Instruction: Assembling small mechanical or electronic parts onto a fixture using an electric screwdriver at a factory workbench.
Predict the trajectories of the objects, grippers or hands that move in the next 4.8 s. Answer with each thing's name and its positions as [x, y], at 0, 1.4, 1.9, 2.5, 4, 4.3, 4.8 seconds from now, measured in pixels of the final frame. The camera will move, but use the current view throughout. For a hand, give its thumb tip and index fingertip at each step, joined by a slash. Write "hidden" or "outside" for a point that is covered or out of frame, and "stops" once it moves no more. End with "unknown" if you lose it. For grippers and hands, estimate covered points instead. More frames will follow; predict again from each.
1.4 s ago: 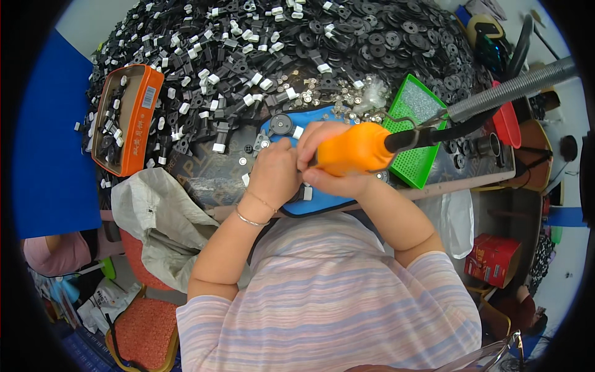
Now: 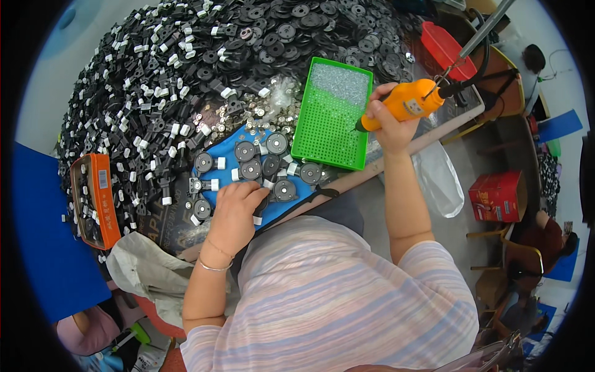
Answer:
orange electric screwdriver: [405, 102] [297, 155] [297, 162] [360, 96] [376, 131] [303, 153] [263, 165]
black disc assembly with white tip: [259, 199] [264, 197] [264, 196] [257, 190] [256, 156] stops
black disc assembly with white tip: [250, 169] [250, 169] [250, 169] [250, 169] [242, 215] [240, 208] [248, 206]
left hand: [248, 209]/[266, 191] [259, 210]/[254, 199] [259, 209]/[253, 200] [252, 202]/[248, 192] [239, 223]/[242, 204] [248, 221]/[235, 208] [246, 219]/[239, 208]
right hand: [371, 103]/[383, 90] [254, 186]/[253, 163] [255, 194]/[252, 175] [347, 112]/[338, 82] [359, 133]/[361, 107] [268, 181]/[266, 151] [228, 198]/[222, 175]

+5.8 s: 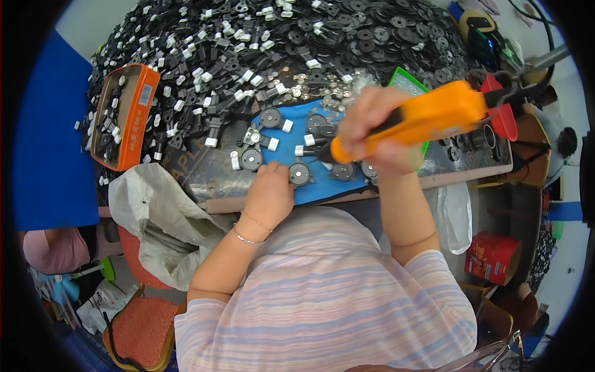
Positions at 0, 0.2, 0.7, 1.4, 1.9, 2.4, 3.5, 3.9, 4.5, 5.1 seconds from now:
orange electric screwdriver: [416, 119] [464, 120] [467, 134] [469, 136] [470, 134] [402, 158] [469, 137] [471, 140] [467, 137] [415, 134]
black disc assembly with white tip: [298, 174] [296, 177] [311, 181] stops
left hand: [291, 186]/[286, 179] [288, 190]/[284, 179] [297, 192]/[300, 176] [297, 192]/[299, 175] [296, 192]/[297, 178] [303, 190]/[306, 176] [303, 190]/[304, 178] [298, 191]/[298, 180] [298, 192]/[299, 178] [250, 177]/[243, 158]
right hand: [372, 154]/[370, 120] [435, 112]/[446, 101] [444, 122]/[456, 117] [447, 124]/[458, 118] [452, 122]/[462, 118] [354, 177]/[362, 150] [445, 140]/[448, 119] [450, 129]/[462, 123] [447, 126]/[458, 121] [391, 143]/[393, 117]

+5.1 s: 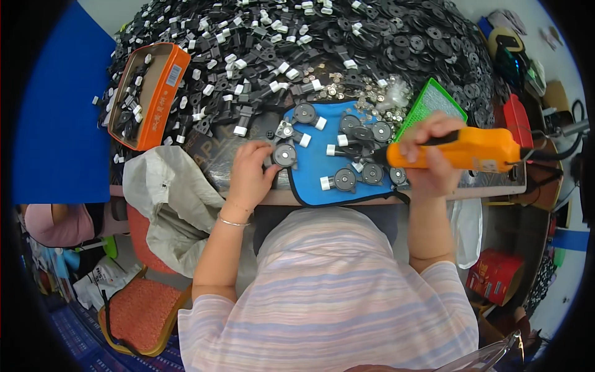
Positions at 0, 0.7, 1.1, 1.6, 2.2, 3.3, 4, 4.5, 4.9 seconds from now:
orange electric screwdriver: [456, 150] [383, 149] [384, 150] [503, 169] [495, 170] [379, 140] [391, 141] [382, 149] [386, 142]
black disc assembly with white tip: [284, 155] [316, 166] [317, 168] [311, 167] [312, 166] [318, 167] stops
left hand: [279, 169]/[274, 150] [305, 177]/[305, 164] [306, 176]/[307, 164] [300, 178]/[299, 166] [300, 179]/[299, 168] [311, 180]/[307, 167] stops
right hand: [433, 155]/[436, 131] [326, 167]/[333, 147] [340, 183]/[337, 158] [485, 155]/[495, 150] [476, 158]/[486, 153] [321, 161]/[331, 137] [347, 156]/[351, 129] [332, 164]/[338, 138] [331, 157]/[340, 133]

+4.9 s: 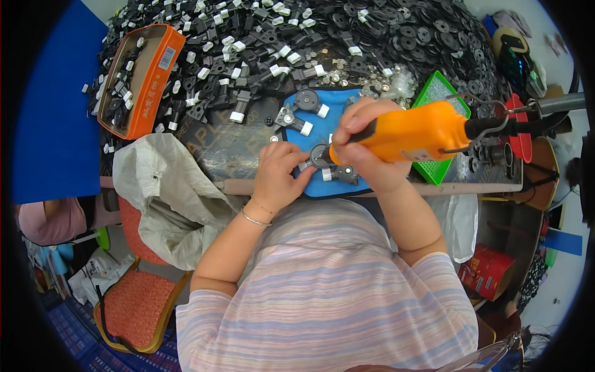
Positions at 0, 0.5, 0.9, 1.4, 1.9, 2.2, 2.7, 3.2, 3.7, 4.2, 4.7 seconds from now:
orange electric screwdriver: [402, 135] [392, 134] [410, 135] [409, 139] [407, 135] [395, 134] [389, 135] [496, 153] [500, 161] [500, 166] [502, 172]
black bracket with white tip: [291, 121] [291, 121] [291, 121] [291, 121] [291, 121] [291, 121] [292, 121] [294, 121] [296, 138] stops
left hand: [311, 170]/[307, 158] [311, 168]/[307, 159] [314, 169]/[309, 155] [309, 167]/[307, 162] [315, 169]/[308, 154] [312, 170]/[307, 158] [312, 167]/[308, 160] [303, 130]/[283, 107] [294, 153]/[298, 112] [301, 110]/[303, 80] [383, 63]/[384, 51]
right hand: [341, 148]/[353, 123] [328, 155]/[339, 131] [352, 153]/[360, 124] [347, 160]/[356, 127] [343, 151]/[355, 125] [331, 151]/[341, 128] [340, 173]/[339, 151] [484, 147]/[491, 132] [488, 151]/[497, 142] [488, 156]/[497, 147] [484, 162]/[495, 154]

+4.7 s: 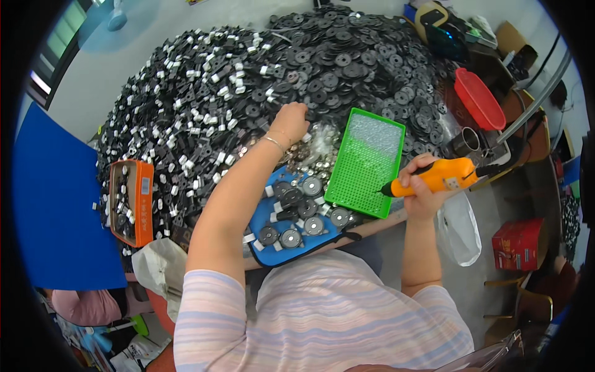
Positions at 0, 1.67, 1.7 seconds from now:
orange electric screwdriver: [437, 177] [427, 166] [428, 165]
black plastic disc cover: [305, 110] [224, 197] [225, 202]
left hand: [307, 125]/[304, 113] [236, 207]/[221, 189] [239, 211]/[224, 195]
right hand: [411, 179]/[422, 164] [399, 164]/[409, 153] [401, 162]/[411, 152]

